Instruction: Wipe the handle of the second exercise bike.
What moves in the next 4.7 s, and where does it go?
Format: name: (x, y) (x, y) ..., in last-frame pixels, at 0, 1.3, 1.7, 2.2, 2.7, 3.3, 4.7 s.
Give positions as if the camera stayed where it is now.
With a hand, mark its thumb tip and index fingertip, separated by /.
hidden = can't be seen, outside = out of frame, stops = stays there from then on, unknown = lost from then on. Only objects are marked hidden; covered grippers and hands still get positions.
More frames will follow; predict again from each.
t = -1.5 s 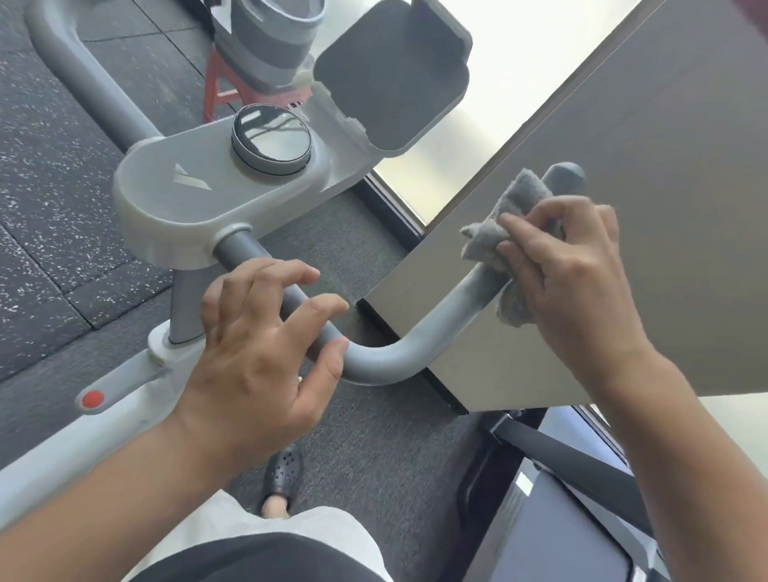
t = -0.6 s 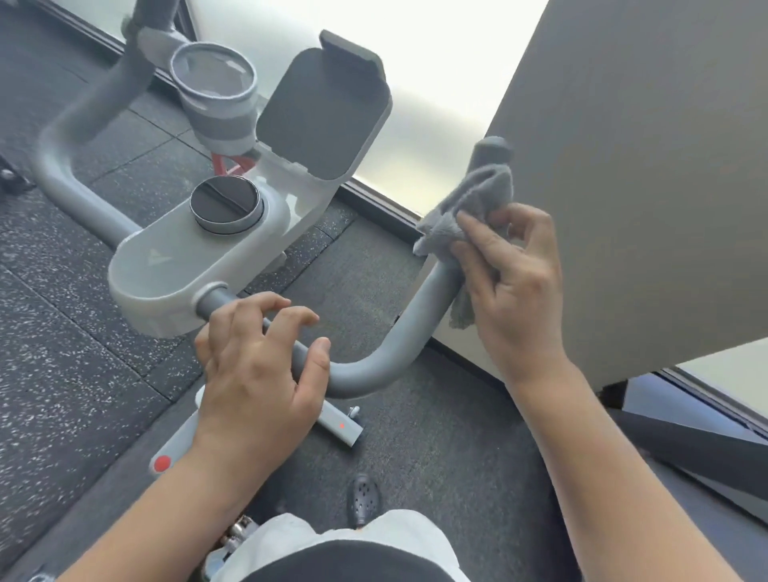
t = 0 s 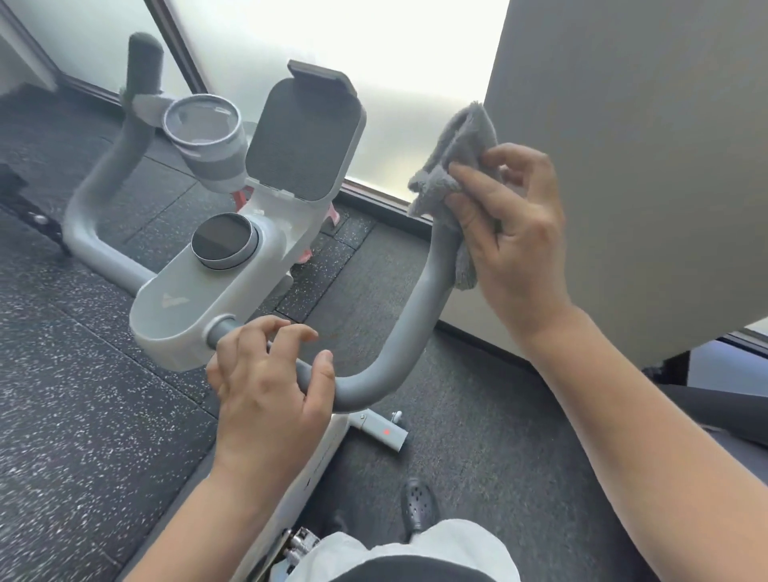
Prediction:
gray cleaning cloth: (454, 174) (462, 211) (476, 181) (459, 267) (431, 332) (427, 334) (345, 416)
left hand: (323, 355)/(314, 340) (393, 356)/(385, 343) (391, 356)/(384, 342) (351, 355)/(345, 342) (319, 371)/(316, 357) (315, 375)/(314, 366) (262, 366)/(264, 354)
right hand: (461, 191)/(460, 166) (467, 215)/(476, 192) (480, 158)/(483, 149) (464, 238)/(469, 233) (433, 307)/(443, 322) (432, 301)/(443, 302) (352, 396)/(380, 396)

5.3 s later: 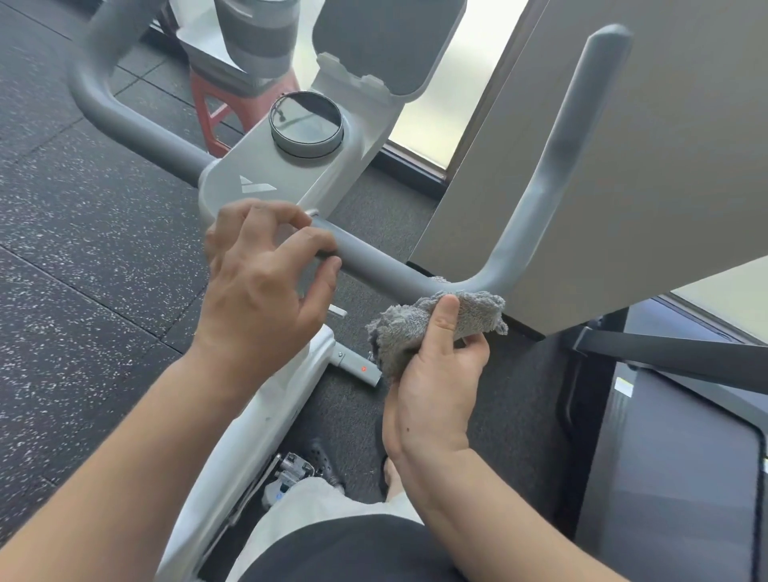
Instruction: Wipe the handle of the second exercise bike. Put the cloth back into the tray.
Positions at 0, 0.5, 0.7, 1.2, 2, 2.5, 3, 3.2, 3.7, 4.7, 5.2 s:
gray cleaning cloth: (422, 324) (465, 310) (408, 290) (385, 277) (334, 256) (363, 274) (475, 305) (516, 339) (437, 526) outside outside
left hand: (331, 254)/(325, 244) (314, 245)/(311, 241) (302, 240)/(301, 237) (300, 237)/(300, 234) (278, 231)/(275, 223) (278, 231)/(275, 224) (310, 297)/(297, 272) (339, 367)/(323, 341) outside/(336, 581) outside outside
right hand: (450, 295)/(447, 308) (453, 312)/(483, 277) (413, 305)/(420, 280) (370, 265)/(379, 249) (336, 280)/(335, 250) (361, 296)/(361, 258) (479, 324)/(465, 288) (521, 357)/(507, 325) (444, 541)/(425, 510) outside outside

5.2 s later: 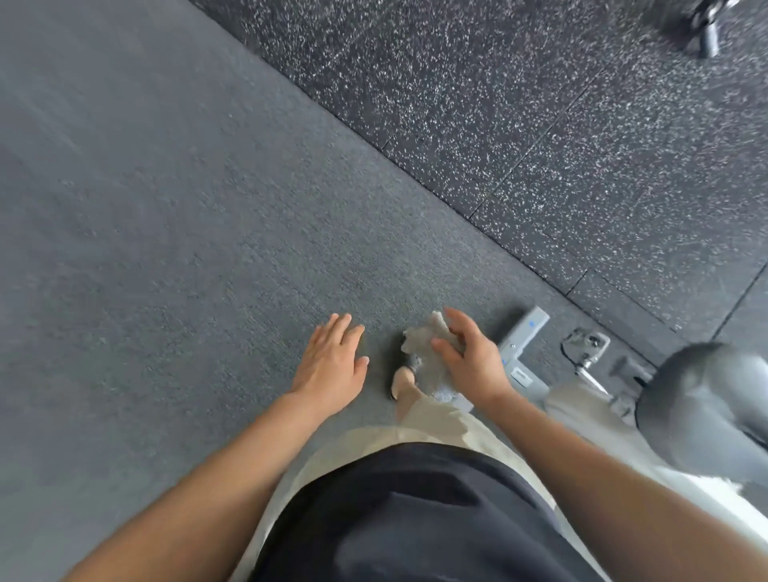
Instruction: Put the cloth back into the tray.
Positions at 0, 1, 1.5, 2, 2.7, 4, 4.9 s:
gray cleaning cloth: (432, 354) (635, 65) outside outside outside outside outside
left hand: (363, 352)/(357, 321) (631, 50)/(640, 47) outside outside outside outside outside
right hand: (436, 340)/(441, 314) (663, 47)/(658, 52) outside outside outside outside outside

